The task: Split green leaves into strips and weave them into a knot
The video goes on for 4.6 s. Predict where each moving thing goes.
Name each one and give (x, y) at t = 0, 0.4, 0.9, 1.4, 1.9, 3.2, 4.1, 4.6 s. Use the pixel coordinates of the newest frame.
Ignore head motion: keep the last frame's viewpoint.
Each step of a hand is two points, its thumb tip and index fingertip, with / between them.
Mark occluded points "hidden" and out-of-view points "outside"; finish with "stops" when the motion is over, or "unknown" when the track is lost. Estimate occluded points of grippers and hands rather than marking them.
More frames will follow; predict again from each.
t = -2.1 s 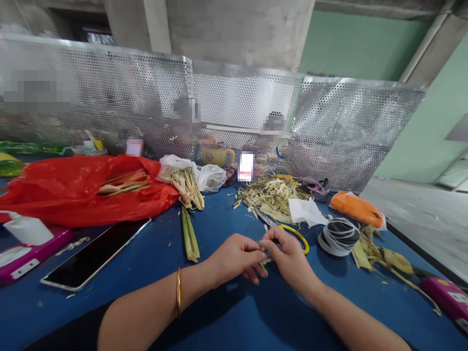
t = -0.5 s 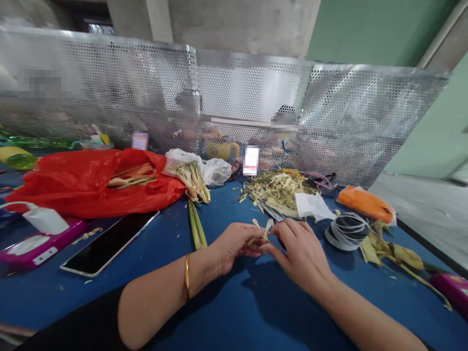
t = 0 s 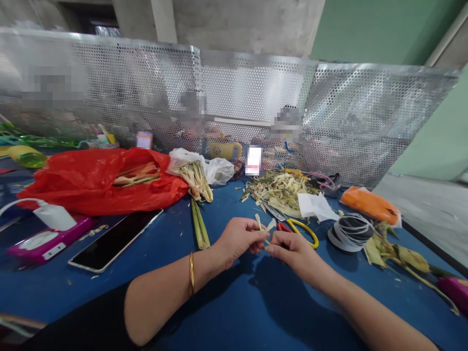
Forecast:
woven green leaf knot: (264, 231) (265, 234) (267, 243) (264, 232) (266, 232) (263, 229) (269, 250) (258, 234)
left hand: (273, 235)/(269, 237) (272, 231)/(271, 234) (280, 244)/(269, 250) (273, 232)/(271, 237) (274, 244)/(277, 240) (272, 229)/(268, 232) (279, 244)/(273, 258) (262, 233)/(266, 238)
right hand: (264, 247)/(279, 257) (266, 243)/(278, 259) (271, 233)/(281, 246) (273, 242)/(266, 234) (262, 256)/(264, 263) (271, 238)/(277, 254) (274, 232)/(276, 240) (284, 247)/(283, 249)

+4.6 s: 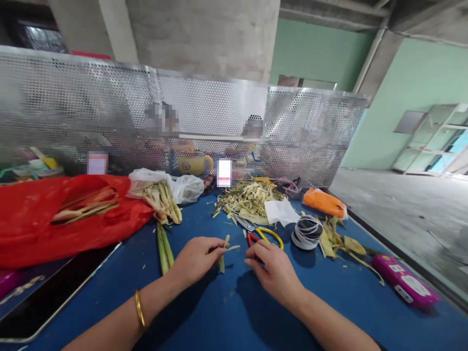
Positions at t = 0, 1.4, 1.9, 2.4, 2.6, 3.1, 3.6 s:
pale husk strip: hidden (255, 192) (239, 209) (246, 227) (251, 225) (251, 222) hidden
left hand: (227, 250)/(233, 253) (204, 231)/(207, 227) (241, 206)/(241, 205) (245, 217)/(243, 218) (247, 213)/(245, 220) (245, 226)/(246, 224) (217, 229)/(216, 224)
right hand: (248, 258)/(248, 261) (260, 201)/(260, 204) (243, 208)/(246, 212) (247, 206)/(249, 215) (248, 206)/(249, 214) (251, 204)/(256, 215) (258, 221)/(258, 220)

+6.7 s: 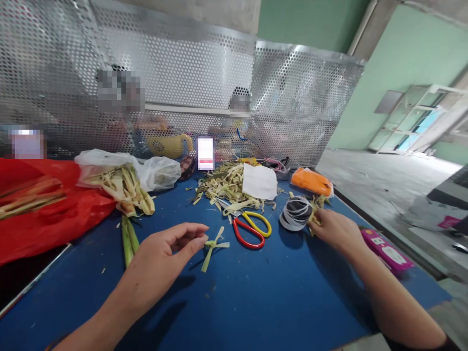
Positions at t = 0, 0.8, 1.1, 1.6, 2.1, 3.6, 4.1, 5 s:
yellow-green husk with thin stem: (314, 220) (329, 186) (214, 218) (201, 228) (205, 230) (199, 226) (196, 225) (207, 225)
pale tapered husk leaf: hidden hidden hidden hidden hidden (237, 196) (260, 179) (229, 205)
left hand: (207, 239)/(206, 231) (209, 230)/(211, 226) (217, 219)/(221, 213) (204, 224)/(209, 219) (200, 225)/(204, 223) (196, 218)/(195, 224) (191, 215)/(191, 220) (198, 214)/(198, 219)
right hand: (309, 219)/(316, 223) (339, 201)/(335, 196) (232, 219)/(230, 223) (203, 228)/(213, 229) (209, 220)/(213, 218) (228, 202)/(228, 203) (252, 183)/(252, 187) (226, 208)/(223, 208)

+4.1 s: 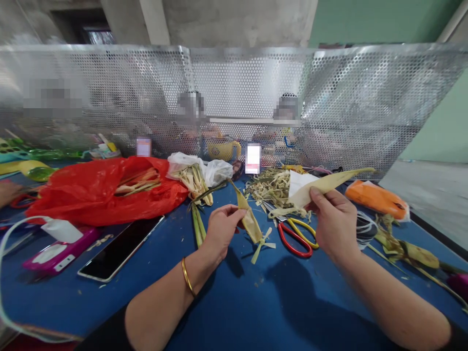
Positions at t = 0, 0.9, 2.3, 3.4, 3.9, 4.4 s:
yellow-green husk with thin stem: (249, 220) (258, 222) (384, 237) stops
pale tapered husk leaf: (318, 187) (286, 207) (250, 210) (264, 213) (249, 207) (247, 206)
red and yellow scissors: (293, 233) (293, 233) (293, 233) (293, 233) (287, 230) (298, 213)
left hand: (248, 211)/(247, 215) (256, 210)/(255, 215) (251, 207)/(251, 212) (265, 214)/(260, 223) (251, 209)/(248, 217) (249, 207)/(248, 215)
right hand: (308, 189)/(308, 194) (283, 209)/(279, 209) (254, 221)/(262, 229) (276, 208)/(275, 218) (304, 240)/(292, 224) (299, 210)/(292, 216)

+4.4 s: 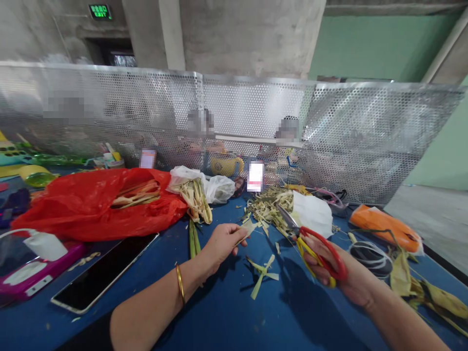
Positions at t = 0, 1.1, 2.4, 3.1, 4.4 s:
pale tapered husk leaf: (249, 228) (254, 231) (263, 256) (263, 240) (263, 238)
red and yellow scissors: (307, 244) (290, 266) (317, 278) stops
left hand: (250, 229)/(249, 239) (255, 233)/(254, 243) (266, 260)/(255, 262) (245, 228)/(239, 232) (267, 248)/(261, 255)
right hand: (306, 238)/(297, 243) (286, 277)/(280, 269) (265, 254)/(272, 266) (280, 246)/(289, 258) (271, 256)/(267, 236)

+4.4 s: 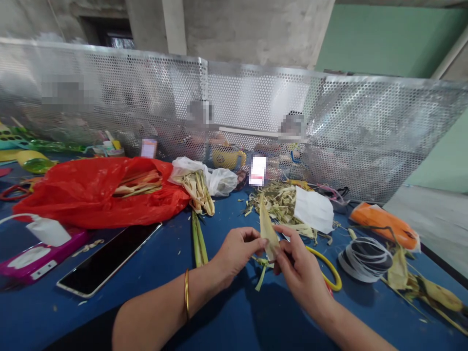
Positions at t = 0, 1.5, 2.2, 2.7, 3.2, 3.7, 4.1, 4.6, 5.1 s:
left hand: (272, 241)/(265, 248) (273, 243)/(269, 251) (278, 248)/(267, 252) (274, 241)/(269, 249) (279, 244)/(266, 250) (275, 247)/(266, 248) (276, 248)/(268, 253) (278, 247)/(273, 254) (281, 253)/(274, 255)
right hand: (275, 249)/(272, 230) (273, 247)/(275, 255) (273, 246)/(281, 252) (275, 245)/(283, 250) (276, 245)/(281, 247) (278, 252)/(271, 254) (277, 248)/(273, 255) (276, 249)/(279, 254) (277, 249)/(280, 254)

